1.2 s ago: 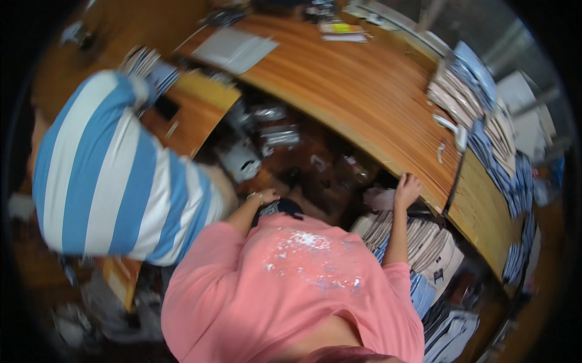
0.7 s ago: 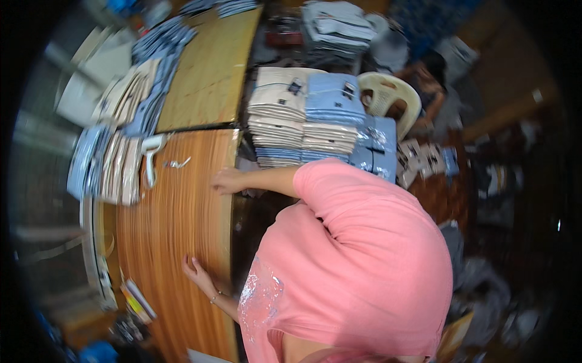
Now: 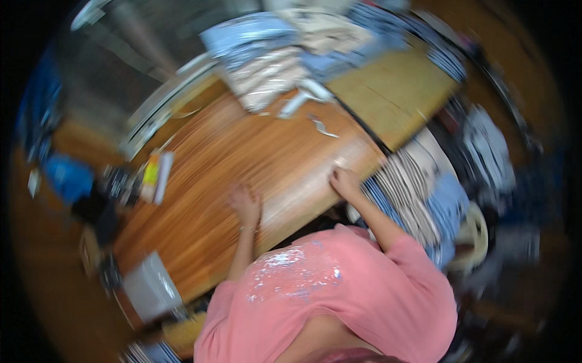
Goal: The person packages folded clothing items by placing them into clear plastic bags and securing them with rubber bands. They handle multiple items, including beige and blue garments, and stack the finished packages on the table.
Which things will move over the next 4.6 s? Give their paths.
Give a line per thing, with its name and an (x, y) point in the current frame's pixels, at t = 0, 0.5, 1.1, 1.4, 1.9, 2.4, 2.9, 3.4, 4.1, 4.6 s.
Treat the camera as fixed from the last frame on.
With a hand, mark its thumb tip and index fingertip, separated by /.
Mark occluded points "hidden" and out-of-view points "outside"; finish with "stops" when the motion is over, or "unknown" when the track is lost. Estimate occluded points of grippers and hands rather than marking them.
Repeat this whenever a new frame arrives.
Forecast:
black waist bag: hidden hidden hidden hidden hidden hidden (229, 317) (191, 284) (183, 236) (218, 228)
left hand: (258, 194)/(244, 181) (291, 285)/(293, 285) (295, 283)/(298, 279) (294, 282)/(296, 279) (284, 285)/(285, 281) (216, 339)/(218, 331) outside/(115, 359) (72, 279)/(73, 270) (157, 156)/(158, 147) (291, 179)/(291, 157)
right hand: (332, 175)/(336, 175) (355, 203)/(355, 203) (300, 271)/(292, 269) (299, 276)/(296, 272) (289, 276)/(290, 271) (352, 174)/(350, 185) (389, 225)/(390, 227) (384, 239)/(385, 235) (213, 252)/(216, 234) (227, 222)/(230, 240)

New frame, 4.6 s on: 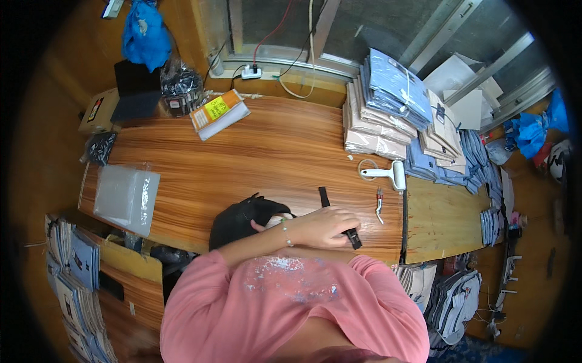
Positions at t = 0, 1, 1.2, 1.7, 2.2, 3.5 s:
black waist bag: (244, 221) (228, 212) (234, 208) (235, 206) (253, 214) (147, 228)
left hand: (343, 240)/(357, 224) (238, 304)/(206, 284) (238, 317)/(187, 281) (160, 188)/(167, 158) (125, 79)/(124, 64) unknown
right hand: (251, 218)/(236, 230) (242, 203)/(225, 217) (250, 200)/(232, 210) (262, 200)/(244, 203) (280, 237)/(272, 239) (477, 212)/(498, 170)

